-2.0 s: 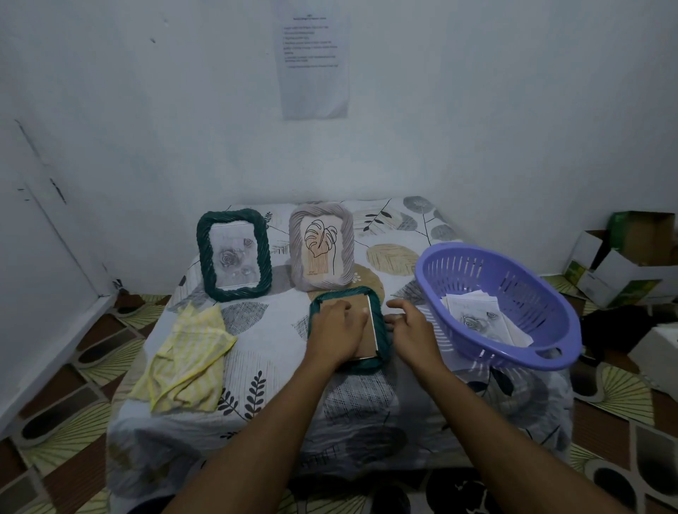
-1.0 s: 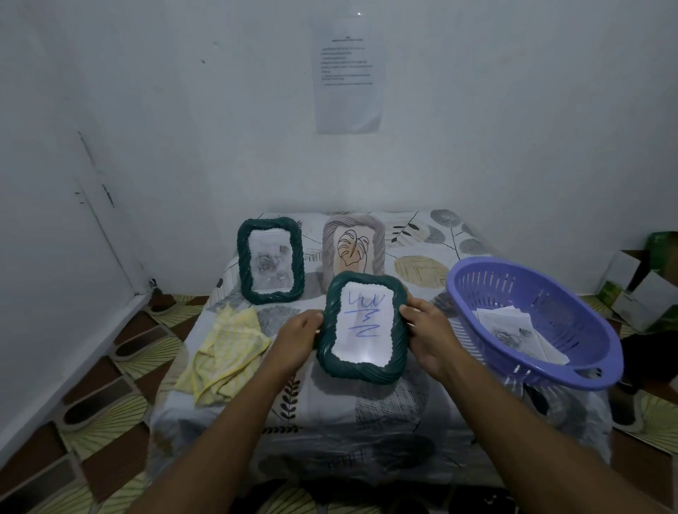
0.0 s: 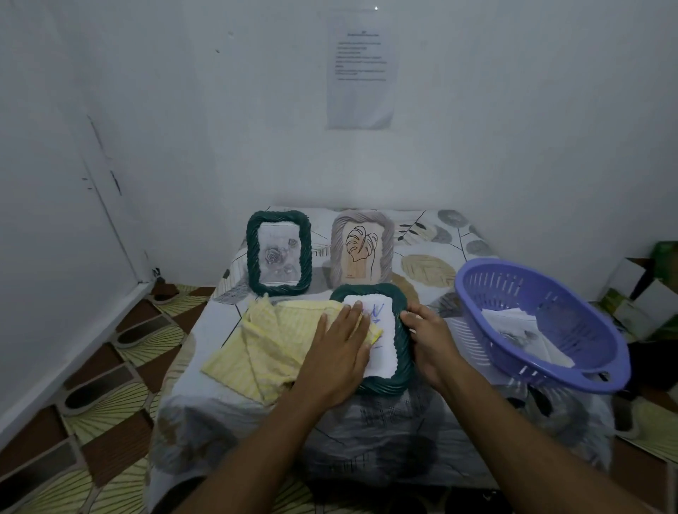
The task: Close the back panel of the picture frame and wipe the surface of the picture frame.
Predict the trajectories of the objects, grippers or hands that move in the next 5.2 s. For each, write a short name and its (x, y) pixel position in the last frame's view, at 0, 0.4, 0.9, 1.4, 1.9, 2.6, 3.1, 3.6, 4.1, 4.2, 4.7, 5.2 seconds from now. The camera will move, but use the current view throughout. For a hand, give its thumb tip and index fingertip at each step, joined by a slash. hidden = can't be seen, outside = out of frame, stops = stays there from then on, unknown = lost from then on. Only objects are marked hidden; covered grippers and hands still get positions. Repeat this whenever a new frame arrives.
green picture frame with cat drawing: (376, 337) (382, 339) (385, 327) (388, 320) (388, 312) (389, 316) (396, 301) (395, 299) (392, 311) (400, 302) (395, 306) (397, 308)
yellow checked rag: (284, 347) (289, 338) (323, 332) (327, 336) (327, 334) (331, 318) (332, 334) (349, 323) (359, 318) (358, 324) (355, 365) (341, 365)
left hand: (366, 343)/(365, 313) (380, 333)/(372, 297) (395, 349)/(400, 315) (392, 368)/(402, 338) (393, 356)/(399, 324) (389, 319)/(377, 280) (403, 349)/(388, 306) (414, 352)/(422, 319) (414, 322)/(421, 298) (411, 347)/(424, 328) (360, 335)/(365, 305) (344, 355)/(338, 326)
right hand: (401, 316)/(392, 311) (405, 316)/(396, 307) (412, 307)/(402, 295) (425, 301)/(416, 291) (425, 294)/(415, 284) (419, 292)/(411, 280) (432, 282)/(423, 270) (432, 285)/(421, 273) (429, 294)/(416, 281) (439, 292)/(426, 280) (432, 288)/(424, 274) (436, 287)/(429, 276)

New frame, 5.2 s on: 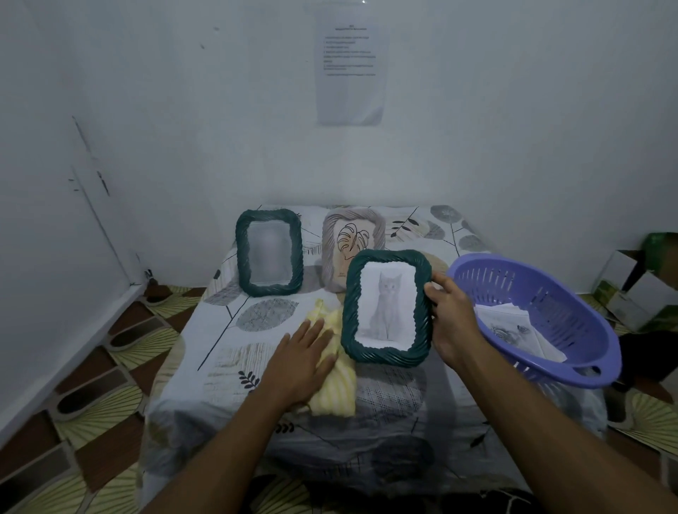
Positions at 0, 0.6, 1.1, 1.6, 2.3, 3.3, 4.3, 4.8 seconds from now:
green picture frame with cat drawing: (387, 306) (351, 307) (373, 305) (405, 261) (418, 234) (421, 257) stops
yellow checked rag: (332, 366) (257, 348) (241, 347) stops
left hand: (334, 355)/(329, 325) (261, 335)/(255, 313) (338, 287)/(345, 292) (354, 259)/(370, 275) (372, 319)/(367, 305) stops
right hand: (426, 284)/(418, 273) (386, 284)/(378, 271) (412, 282)/(400, 271) (446, 228)/(437, 225) (451, 214)/(446, 209) (454, 235)/(444, 232) (456, 232)/(446, 227) (445, 227)/(451, 215)

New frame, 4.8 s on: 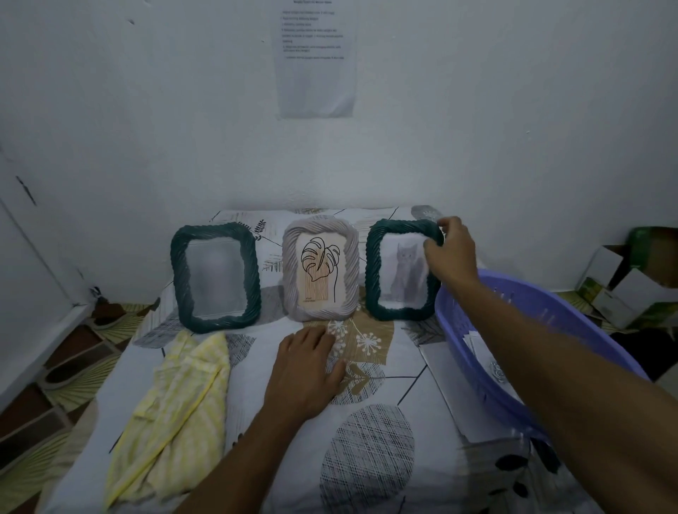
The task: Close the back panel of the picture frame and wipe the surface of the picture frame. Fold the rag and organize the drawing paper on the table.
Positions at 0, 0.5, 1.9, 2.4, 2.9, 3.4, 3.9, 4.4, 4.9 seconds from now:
green picture frame with cat drawing: (404, 269) (411, 285) (416, 267) (419, 319) stops
yellow checked rag: (174, 416) (174, 416) (174, 416) (174, 416) (174, 416) (189, 410) (256, 403) (297, 413) (285, 387)
left hand: (344, 358)/(335, 338) (337, 375)/(327, 338) (335, 371)/(329, 339) (334, 372)/(321, 362) (296, 402)/(290, 367) (191, 416)/(173, 403) (242, 375)/(247, 369) (308, 419)/(292, 378) (247, 343)/(260, 337)
right hand: (430, 239)/(437, 224) (428, 271)/(422, 243) (441, 262)/(439, 254) (401, 291)/(399, 268) (343, 386)/(342, 357) (345, 389)/(344, 368) (269, 447)/(270, 412) (321, 347)/(337, 378) (349, 331)/(345, 328)

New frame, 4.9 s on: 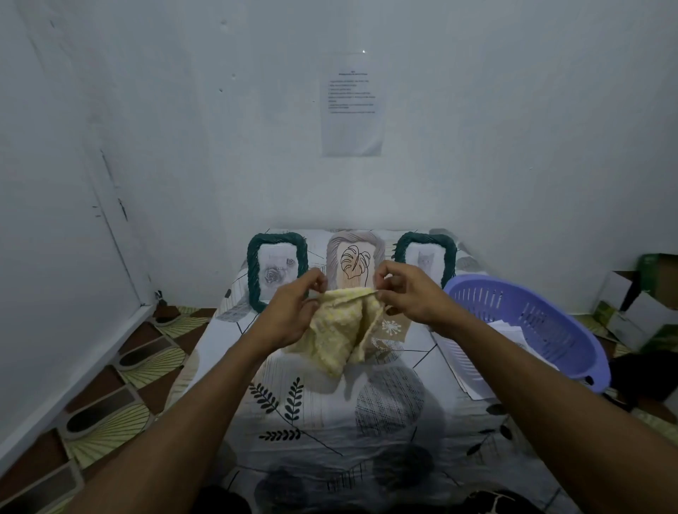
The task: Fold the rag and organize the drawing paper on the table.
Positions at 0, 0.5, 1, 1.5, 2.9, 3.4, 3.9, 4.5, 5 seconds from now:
yellow checked rag: (339, 326) (340, 336) (339, 330) (347, 338) (362, 288) (358, 311) (347, 327) (344, 330) (340, 323)
left hand: (314, 300)/(324, 294) (320, 312)/(316, 297) (300, 296)/(310, 297) (307, 307)/(309, 305) (290, 241)/(296, 240) (302, 252)/(308, 258) (352, 274)/(353, 255) (353, 286)/(352, 261) (311, 273)/(316, 270)
right hand: (380, 296)/(378, 292) (390, 309)/(387, 305) (392, 292)/(387, 292) (410, 311)/(398, 315) (430, 253)/(435, 245) (420, 264)/(409, 269) (364, 274)/(363, 271) (353, 275)/(362, 275) (377, 279)/(381, 279)

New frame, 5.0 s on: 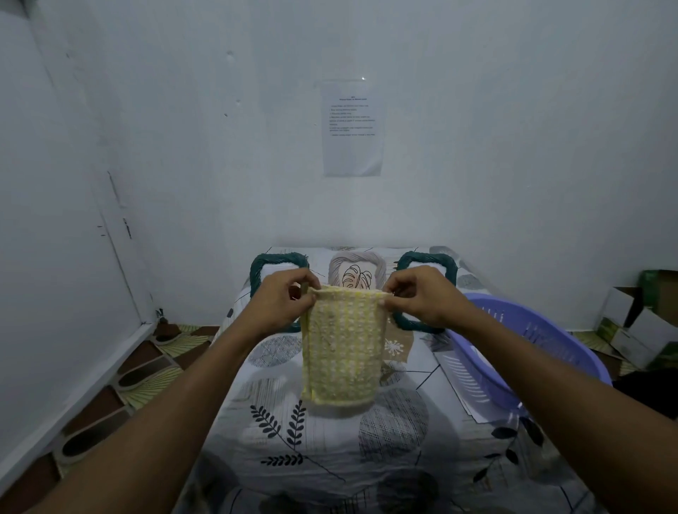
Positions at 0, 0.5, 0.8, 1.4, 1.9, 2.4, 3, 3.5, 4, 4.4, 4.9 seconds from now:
yellow checked rag: (343, 346) (355, 330) (354, 310) (355, 373) (355, 380) (344, 360) (249, 377) (249, 382) (242, 380) stops
left hand: (314, 295)/(319, 292) (321, 282)/(327, 269) (320, 296)/(327, 283) (328, 348)/(327, 336) (327, 361)/(331, 349) (349, 338)/(351, 332) (242, 359)/(237, 347) (232, 374)/(235, 359) (271, 362)/(273, 348) (415, 387)/(411, 371) (463, 377)/(443, 349)
right hand: (379, 301)/(383, 301) (385, 282)/(384, 282) (388, 302)/(388, 302) (380, 348)/(387, 351) (370, 359)/(375, 357) (363, 344)/(364, 325) (266, 356)/(283, 346) (260, 377)/(265, 368) (306, 356)/(306, 346) (469, 346)/(467, 335) (565, 353)/(567, 334)

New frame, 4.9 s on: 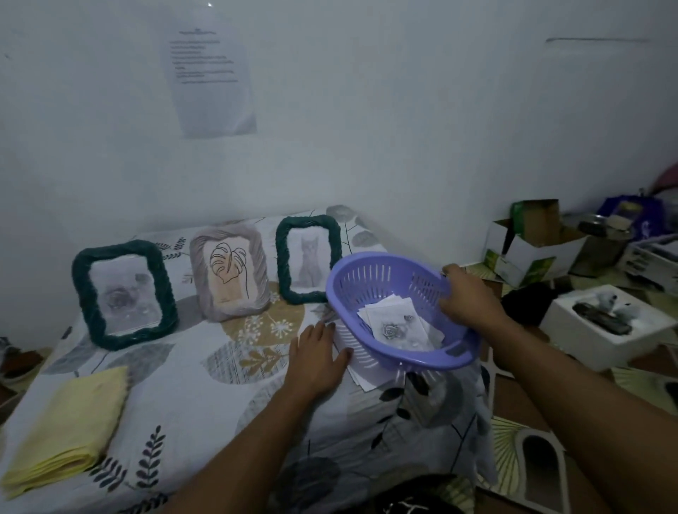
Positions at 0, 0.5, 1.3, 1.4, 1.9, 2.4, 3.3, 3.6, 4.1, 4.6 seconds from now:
stack of drawing papers with rose sketch: (361, 366) (368, 365) (292, 344) (289, 343) (254, 344) (238, 339) (237, 333) (245, 339) (385, 307) (381, 324)
left hand: (350, 346)/(332, 319) (354, 347)/(340, 299) (270, 334)/(278, 315) (267, 334)/(276, 315) (230, 335)/(233, 313) (219, 336)/(221, 315) (217, 331)/(224, 317) (227, 349)/(236, 339) (333, 311)/(315, 295) (343, 317)/(340, 297)
right hand: (441, 300)/(443, 279) (460, 305)/(454, 295) (414, 297)/(426, 269) (395, 297)/(405, 274) (306, 318)/(303, 292) (271, 333)/(259, 328) (266, 327)/(262, 308) (268, 337)/(259, 340) (404, 297)/(401, 302) (381, 317)/(400, 298)

